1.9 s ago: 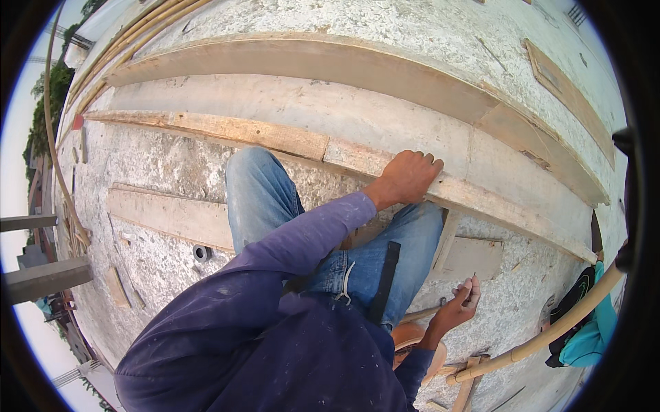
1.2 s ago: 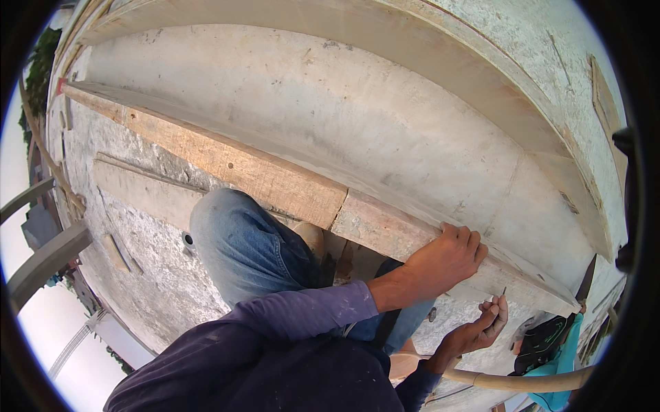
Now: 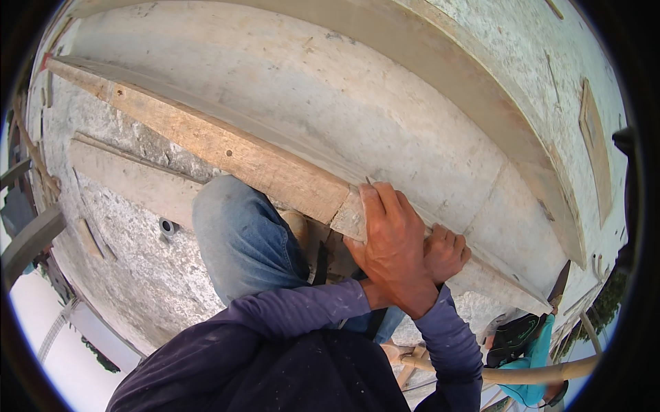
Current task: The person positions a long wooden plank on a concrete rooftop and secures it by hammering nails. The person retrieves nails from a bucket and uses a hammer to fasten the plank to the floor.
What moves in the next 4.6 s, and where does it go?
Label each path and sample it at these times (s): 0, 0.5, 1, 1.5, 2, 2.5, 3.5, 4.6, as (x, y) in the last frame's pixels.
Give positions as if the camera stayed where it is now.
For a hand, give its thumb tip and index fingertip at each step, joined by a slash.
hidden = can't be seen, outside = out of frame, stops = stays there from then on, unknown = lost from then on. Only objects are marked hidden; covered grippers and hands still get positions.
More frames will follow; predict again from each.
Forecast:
ball-peen hammer with wooden handle: (397, 312) (397, 312) (397, 312) (397, 312) (397, 312) (397, 312) (397, 312) (505, 338)
long wooden plank: (464, 266) (474, 273) (472, 280) (471, 274) (471, 280) (467, 260) (469, 269) (469, 255)
metal nail: (368, 181) (411, 166) (391, 225) (388, 226) (389, 230) (389, 236) stops
left hand: (453, 254)/(454, 245) (447, 260)/(452, 250) (439, 266)/(448, 255) (434, 272)/(447, 261) (438, 263)/(457, 249) (429, 250)/(449, 228) (432, 250)/(442, 242) (446, 235)/(448, 227)
right hand: (356, 239)/(364, 189) (387, 230)/(405, 183) (414, 265)/(407, 236) (402, 264)/(398, 235) (385, 243)/(388, 230) (434, 308)/(434, 307) (376, 313)/(376, 320) (433, 350)/(455, 323)

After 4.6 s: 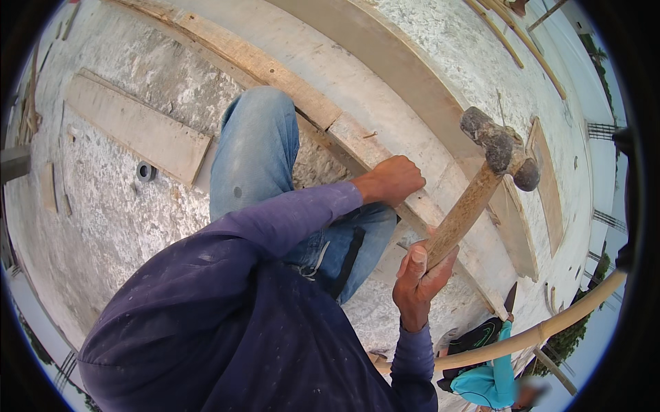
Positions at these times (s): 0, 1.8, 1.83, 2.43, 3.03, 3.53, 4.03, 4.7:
ball-peen hammer with wooden handle: (472, 201) (481, 176) (473, 174) (407, 121) (392, 132) (434, 198) (501, 218) (399, 189)
left hand: (404, 193)/(406, 186) (404, 196)/(409, 192) (404, 197)/(408, 192) (400, 204)/(399, 201) (401, 205)/(398, 203) (408, 195)/(408, 193) stops
right hand: (413, 245)/(426, 228) (461, 217)/(448, 221) (464, 210)/(449, 214) (427, 148)/(426, 170) (417, 152)/(416, 169) (413, 240)/(421, 230) (447, 241)/(439, 232) (396, 215)/(410, 223)

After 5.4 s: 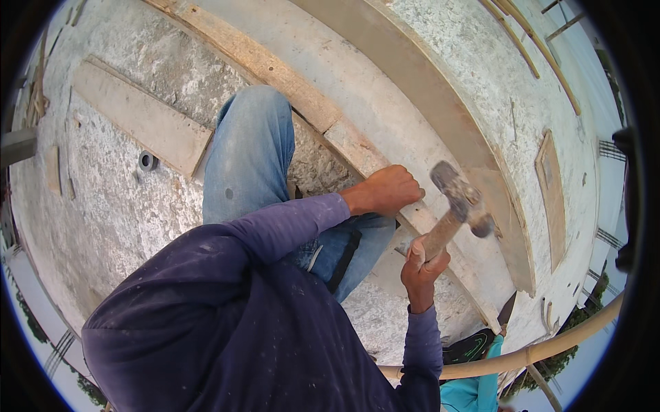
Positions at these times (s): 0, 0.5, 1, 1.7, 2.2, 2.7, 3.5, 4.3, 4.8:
ball-peen hammer with wooden handle: (445, 229) (397, 191) (450, 246) (464, 276) (471, 348) (423, 250) (502, 360) (480, 228) (454, 237)
left hand: (404, 201)/(409, 196) (402, 202)/(408, 194) (392, 213)/(426, 191) (330, 145)/(349, 124) stops
right hand: (419, 247)/(420, 243) (398, 224)/(410, 232) (419, 258)/(411, 263) (387, 271)/(392, 253) (404, 286)/(407, 266) (386, 263)/(389, 252) (466, 333)/(462, 295) (419, 254)/(414, 251) (383, 234)/(384, 241)

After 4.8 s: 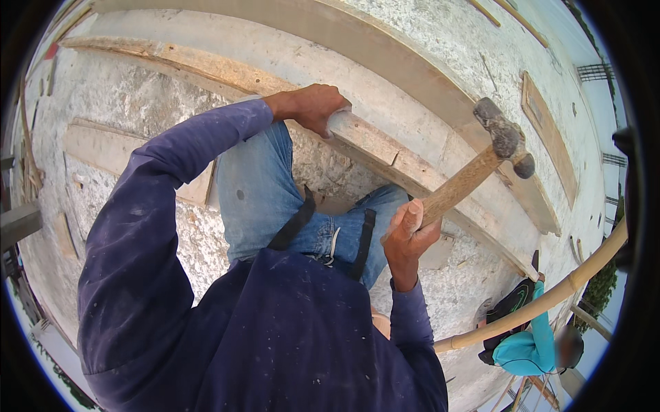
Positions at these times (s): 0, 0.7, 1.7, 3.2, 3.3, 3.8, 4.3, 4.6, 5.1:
ball-peen hammer with wooden handle: (463, 183) (379, 279) (352, 270) stops
long wooden plank: (425, 177) (450, 199) (456, 173) (463, 169) stops
left hand: (328, 135)/(339, 115) (425, 203)/(448, 167) (430, 171)/(446, 153) (431, 163)/(448, 145) stops
right hand: (398, 199)/(401, 208) (358, 286)/(359, 294) (362, 316)/(363, 314) (350, 299)/(349, 295) (349, 307)/(348, 303) (342, 302)/(342, 294) (347, 304)/(345, 307) (351, 321)/(346, 322) (347, 314)/(346, 314)

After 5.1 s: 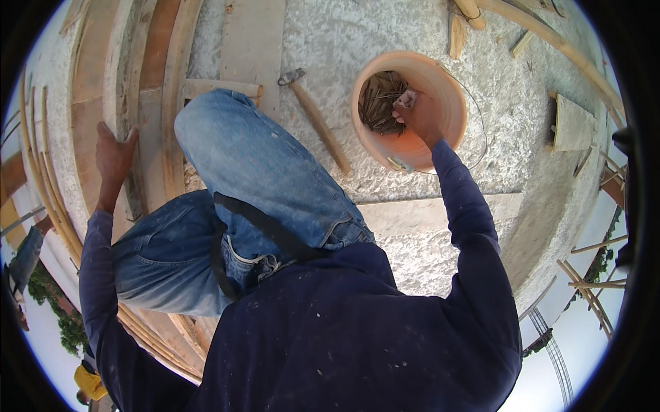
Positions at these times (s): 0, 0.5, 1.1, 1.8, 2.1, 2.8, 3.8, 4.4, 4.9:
right hand: (397, 105)/(398, 106) (399, 108)/(403, 109) (396, 103)/(398, 106) (397, 103)/(398, 105) (402, 102)/(402, 105) (417, 111)/(419, 113) (413, 116)/(416, 118) (404, 118)/(405, 120) (397, 123)/(399, 119)

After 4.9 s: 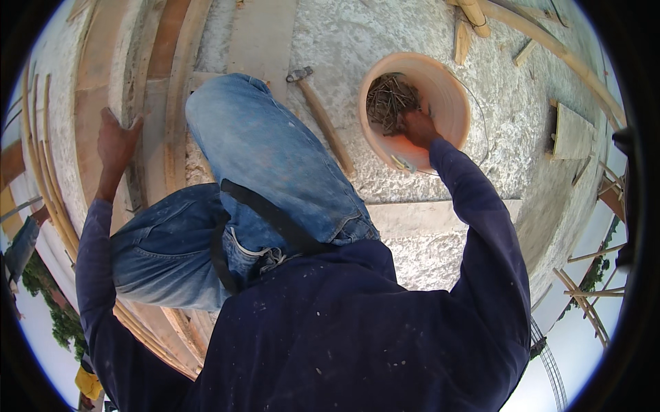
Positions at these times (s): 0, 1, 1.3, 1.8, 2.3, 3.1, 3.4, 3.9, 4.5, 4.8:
ball-peen hammer with wooden handle: (323, 122) (323, 122) (323, 122) hidden hidden hidden (334, 90) (351, 87) (352, 86) (257, 34)
long wooden plank: (124, 70) (125, 86) (139, 69) stops
metal nail: hidden (426, 108) (239, 65) hidden hidden (38, 76) (85, 84) (125, 61) (120, 57) (118, 55)
left hand: (138, 116)/(113, 113) (150, 115)/(118, 110) (159, 90)/(116, 82) (157, 41)/(151, 40) (123, 57)/(114, 50) (39, 70)/(45, 53) (87, 78)/(93, 73) (125, 59)/(131, 55) (118, 59)/(124, 51) (118, 58)/(121, 47)
right hand: (401, 126)/(403, 122) (424, 104)/(426, 98) (257, 59)/(262, 58) (160, 49)/(164, 44) (163, 76)/(167, 64) (259, 59)/(262, 60) (334, 95)/(335, 89) (347, 73)/(347, 77) (347, 66)/(354, 70) (301, 44)/(313, 41)

